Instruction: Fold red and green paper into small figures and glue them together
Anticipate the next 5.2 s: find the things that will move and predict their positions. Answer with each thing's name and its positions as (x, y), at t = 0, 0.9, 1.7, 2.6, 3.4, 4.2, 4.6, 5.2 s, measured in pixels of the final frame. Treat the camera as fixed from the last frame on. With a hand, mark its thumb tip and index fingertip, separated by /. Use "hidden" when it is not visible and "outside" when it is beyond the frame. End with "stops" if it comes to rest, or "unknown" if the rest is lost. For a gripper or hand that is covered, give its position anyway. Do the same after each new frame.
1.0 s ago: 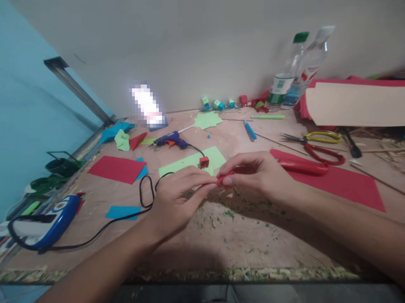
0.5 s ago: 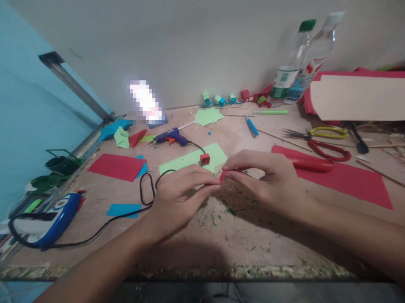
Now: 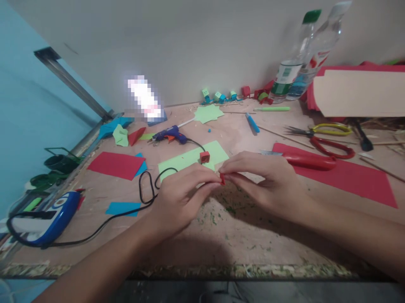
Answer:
small folded red paper strip: (222, 179) (221, 178) (220, 190) (213, 177) (215, 173) (218, 174) (215, 174) (215, 181)
left hand: (216, 183)/(223, 186) (217, 185)/(223, 188) (224, 195)/(218, 193) (224, 192)/(210, 183) (215, 183)/(218, 183) (209, 183)/(221, 190) (216, 175)/(213, 170) (217, 178)/(216, 176)
right hand: (229, 172)/(222, 179) (227, 176)/(222, 180) (224, 185)/(218, 193) (222, 183)/(216, 186) (223, 181)/(218, 186) (221, 172)/(217, 171) (234, 171)/(226, 176) (224, 178)/(217, 185)

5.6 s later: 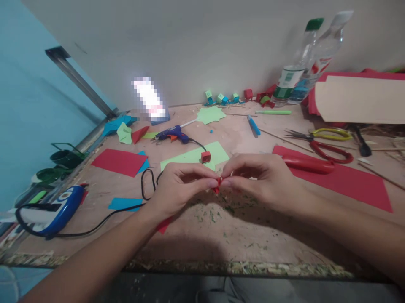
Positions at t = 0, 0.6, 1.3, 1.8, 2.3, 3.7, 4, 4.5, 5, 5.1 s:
small folded red paper strip: (218, 185) (218, 187) (219, 174) (218, 175) (219, 183) (219, 182) (221, 189) (218, 180) stops
left hand: (220, 182)/(220, 181) (223, 184)/(218, 182) (221, 186)/(219, 173) (222, 185)/(215, 178) (225, 191)/(218, 183) (219, 183)/(216, 184) (220, 189)/(218, 190) (218, 180)/(215, 180) (219, 182)/(214, 183) (219, 184)/(216, 181)
right hand: (222, 181)/(222, 182) (223, 182)/(218, 185) (224, 175)/(220, 175) (221, 179)/(216, 169) (216, 187)/(213, 183) (224, 182)/(217, 184) (223, 186)/(219, 192) (222, 178)/(214, 182) (222, 180)/(210, 179) (219, 177)/(211, 174)

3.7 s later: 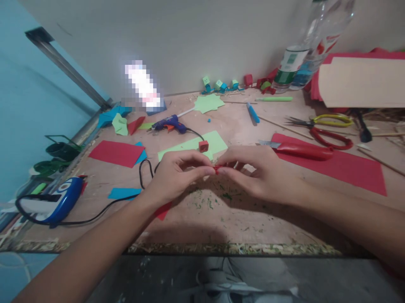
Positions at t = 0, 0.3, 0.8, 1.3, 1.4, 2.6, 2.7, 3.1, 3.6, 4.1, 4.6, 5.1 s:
small folded red paper strip: (216, 169) (218, 176) (216, 167) (216, 167) (215, 165) (229, 149) (229, 151) hidden hidden hidden hidden hidden
red and green paper cube figure: (204, 147) (204, 147) (204, 147) (204, 147) (204, 147) (204, 147) (204, 147) (211, 148) (215, 152) (215, 151) (213, 156) (213, 159)
left hand: (216, 170)/(213, 171) (217, 176)/(215, 177) (215, 167)/(212, 167) (216, 170)/(212, 170) (216, 171)/(213, 168) (214, 167)/(208, 138) (217, 174)/(213, 139) (212, 161)/(214, 144) (217, 163)/(221, 145) (209, 158)/(216, 145) (216, 166)/(213, 151) (212, 163)/(216, 152)
right hand: (221, 169)/(214, 171) (220, 173)/(216, 179) (219, 165)/(212, 169) (219, 167)/(207, 166) (216, 164)/(208, 161) (230, 143)/(226, 147) (230, 144)/(226, 149) (230, 156)/(222, 159) (214, 161)/(219, 155) (220, 153)/(219, 151) (218, 158)/(214, 154) (215, 163)/(210, 158)

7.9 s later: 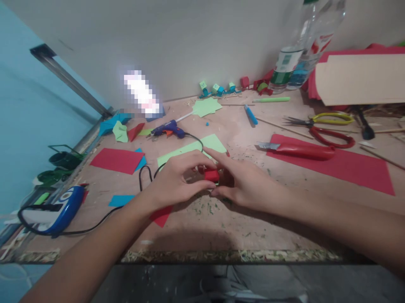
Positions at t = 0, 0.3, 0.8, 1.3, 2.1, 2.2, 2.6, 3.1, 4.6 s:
left hand: (217, 184)/(216, 172) (214, 180)/(217, 167) (204, 162)/(210, 160) (211, 179)/(215, 179) (211, 181)/(214, 182) stops
right hand: (214, 190)/(203, 147) (213, 191)/(203, 148) (212, 192)/(203, 146) (218, 186)/(202, 148) (216, 188)/(201, 151) (216, 187)/(201, 152) stops

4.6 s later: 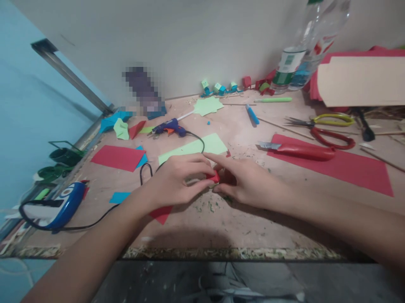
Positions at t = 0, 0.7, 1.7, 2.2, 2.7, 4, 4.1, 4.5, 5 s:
red and green paper cube figure: (215, 181) (213, 179) (218, 206) stops
blue hot glue gun: (169, 127) (169, 127) (169, 127) hidden hidden (180, 147) (180, 148) (183, 150) (182, 151)
left hand: (214, 180)/(217, 181) (212, 174)/(214, 168) (152, 112)/(161, 126) (186, 121)/(179, 116) unknown
right hand: (215, 186)/(201, 153) (228, 157)/(222, 155) (231, 156)/(225, 158) (222, 162)/(224, 165) (217, 159)/(224, 161) (225, 147)/(225, 148) (224, 147)/(225, 148) (223, 149)/(223, 150) (223, 151)/(223, 152)

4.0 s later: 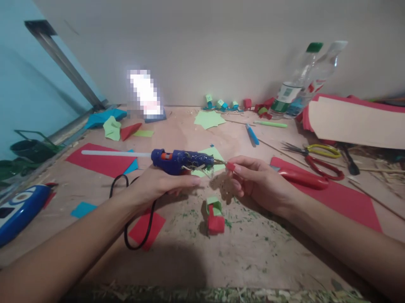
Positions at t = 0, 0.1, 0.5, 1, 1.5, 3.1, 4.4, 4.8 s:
small folded red paper strip: (231, 167) (231, 167) (230, 169) (230, 171) (231, 171) (241, 159) (234, 167) (229, 173)
red and green paper cube figure: (215, 216) (215, 216) (215, 216) (215, 216) (215, 216) (215, 216) (208, 164) (206, 165)
blue hot glue gun: (182, 161) (182, 161) (183, 164) (183, 165) (184, 165) hidden (152, 163) (152, 163)
right hand: (231, 166)/(229, 167) (230, 166)/(229, 167) (228, 169)/(226, 169) (228, 170)/(227, 171) (228, 170)/(227, 169) (244, 159)/(236, 157) (235, 168)/(233, 171) (229, 173)/(229, 176)

